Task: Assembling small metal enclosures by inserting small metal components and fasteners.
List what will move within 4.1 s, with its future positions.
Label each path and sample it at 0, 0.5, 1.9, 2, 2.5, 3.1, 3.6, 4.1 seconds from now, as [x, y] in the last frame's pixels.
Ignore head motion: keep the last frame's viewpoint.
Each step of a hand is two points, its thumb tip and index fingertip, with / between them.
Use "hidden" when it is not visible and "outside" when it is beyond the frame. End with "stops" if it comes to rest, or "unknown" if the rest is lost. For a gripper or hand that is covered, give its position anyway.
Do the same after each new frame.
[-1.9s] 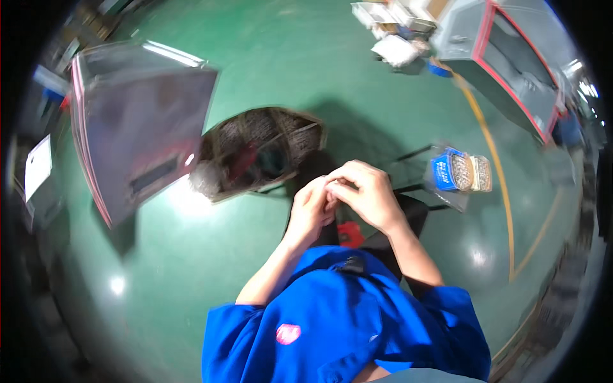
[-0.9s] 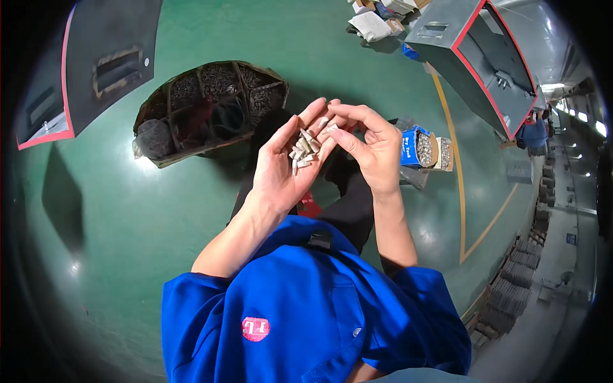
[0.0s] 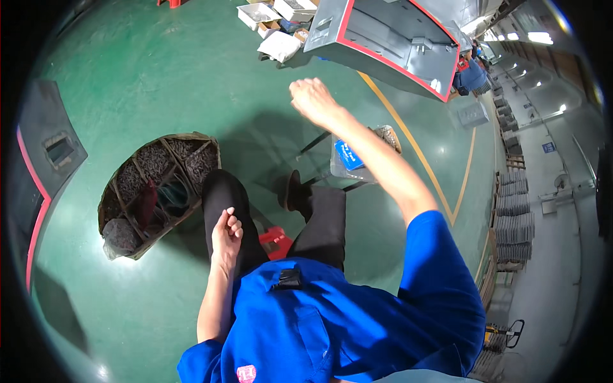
grey metal enclosure with red rim: [385, 43] [367, 24] [331, 37] [333, 36] [312, 33] [302, 38] [351, 52] [351, 52]
right hand: [293, 100]/[295, 93] [299, 51]/[301, 44] outside outside outside [247, 44]/[234, 36] [388, 360]/[401, 356] [386, 333]/[380, 328]

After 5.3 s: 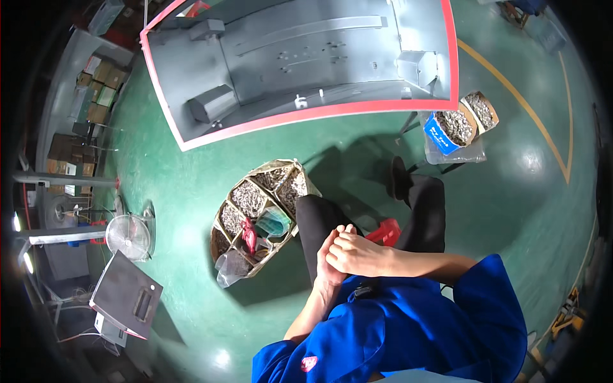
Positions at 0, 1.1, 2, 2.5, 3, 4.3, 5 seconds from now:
grey metal enclosure with red rim: [302, 67] [302, 67] [262, 116] [242, 141] [235, 148] [211, 163] [159, 237]
handful of small white cylindrical plugs: hidden hidden [342, 219] [297, 246] hidden hidden [312, 254]
left hand: [331, 233]/[338, 229] [332, 226]/[339, 226] [334, 202]/[340, 194] [283, 236]/[284, 230] [234, 257]/[232, 252] [230, 251]/[227, 241] [293, 247]/[299, 232]
right hand: [338, 260]/[337, 256] [330, 249]/[330, 241] [374, 247]/[376, 243] [376, 252]/[379, 247] [372, 248]/[377, 246] [359, 268]/[366, 262] [337, 276]/[334, 275]

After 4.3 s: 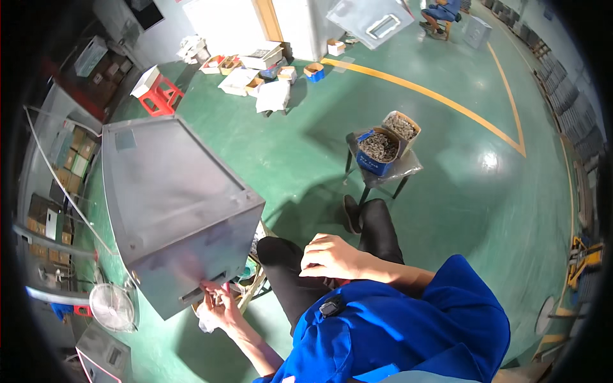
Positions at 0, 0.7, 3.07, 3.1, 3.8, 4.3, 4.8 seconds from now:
grey metal enclosure with red rim: [180, 211] [143, 267] stops
handful of small white cylindrical plugs: hidden [271, 278] [295, 271] [294, 270] [292, 272] [289, 275] [291, 265]
left hand: [205, 292]/[201, 284] [253, 275]/[256, 261] [278, 266]/[286, 246] [277, 266]/[285, 245] [263, 266]/[282, 239] [262, 265]/[280, 242] [259, 261]/[285, 236]
right hand: [304, 273]/[309, 267] [286, 281]/[281, 279] [297, 256]/[294, 252] [298, 254]/[294, 250] [296, 263]/[287, 257] [291, 267]/[282, 263] [295, 247]/[290, 241]

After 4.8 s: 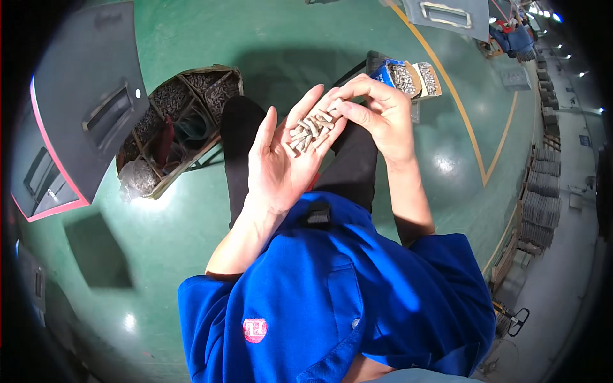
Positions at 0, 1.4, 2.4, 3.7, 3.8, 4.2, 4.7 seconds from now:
grey metal enclosure with red rim: [448, 15] [448, 15] outside outside outside outside outside
handful of small white cylindrical plugs: [311, 131] hidden [278, 138] [263, 137] [264, 139] [256, 157] hidden
left hand: [270, 105]/[320, 91] [253, 111]/[292, 107] [248, 114]/[288, 105] [235, 119]/[269, 106] [238, 122]/[267, 111] [248, 139]/[260, 138] [251, 122]/[263, 130]
right hand: [339, 108]/[335, 98] [298, 144]/[299, 135] outside outside outside outside outside

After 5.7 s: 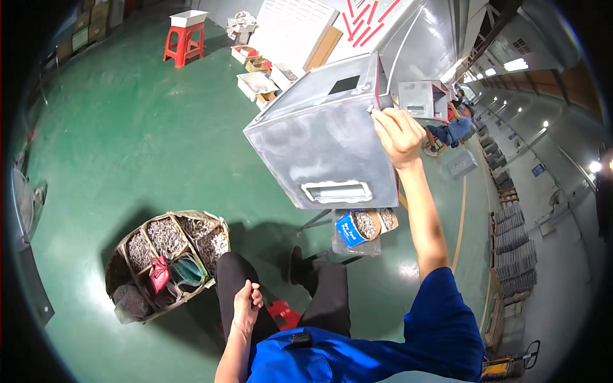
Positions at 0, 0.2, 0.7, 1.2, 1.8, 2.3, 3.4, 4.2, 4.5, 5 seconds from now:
grey metal enclosure with red rim: [328, 134] [328, 127] [312, 140] [299, 167] [299, 167] [272, 163] [274, 164] [216, 198] [203, 184] [204, 165]
handful of small white cylindrical plugs: hidden hidden [254, 286] [291, 216] [262, 246] [269, 238] [297, 262] [218, 325] [221, 312] hidden
left hand: [246, 281]/[256, 287] [246, 280]/[255, 287] [244, 270]/[260, 268] [269, 200]/[293, 182] [239, 230]/[257, 201] [248, 224]/[262, 199] [290, 248]/[304, 238] [202, 309]/[208, 302] [212, 299]/[218, 292] [247, 307]/[255, 303]
right hand: [377, 118]/[379, 114] [372, 111]/[375, 109] [341, 102]/[348, 93] [312, 171]/[309, 164] [285, 253]/[279, 244] [235, 79]/[231, 71] [212, 78]/[225, 63] [322, 222]/[318, 195] [286, 248]/[285, 212] [250, 248]/[254, 207]

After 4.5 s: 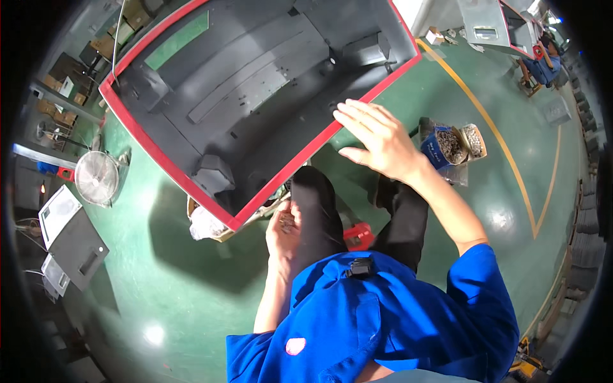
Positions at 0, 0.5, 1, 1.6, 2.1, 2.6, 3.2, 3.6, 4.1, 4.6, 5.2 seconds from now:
grey metal enclosure with red rim: [259, 96] [260, 80] [288, 111] [267, 121] [221, 134] [197, 166] [197, 166] [175, 165] [162, 157] [158, 159] [163, 152]
left hand: [280, 210]/[287, 203] [318, 221]/[326, 218] [288, 195]/[298, 187] [224, 178]/[224, 180] [222, 175]/[224, 180] [207, 186]/[213, 188] [250, 216]/[260, 218] [205, 243]/[212, 242] [139, 237]/[140, 227] [140, 239]/[140, 229] [149, 235]/[150, 225]
right hand: [345, 151]/[341, 113] [312, 154]/[311, 110] [308, 137]/[298, 105] [293, 145]/[276, 122] [283, 147]/[272, 126] [267, 176]/[258, 159] [257, 221]/[249, 216] [262, 258]/[258, 251] [119, 166]/[105, 174] [101, 175]/[95, 181] [101, 182]/[97, 182]

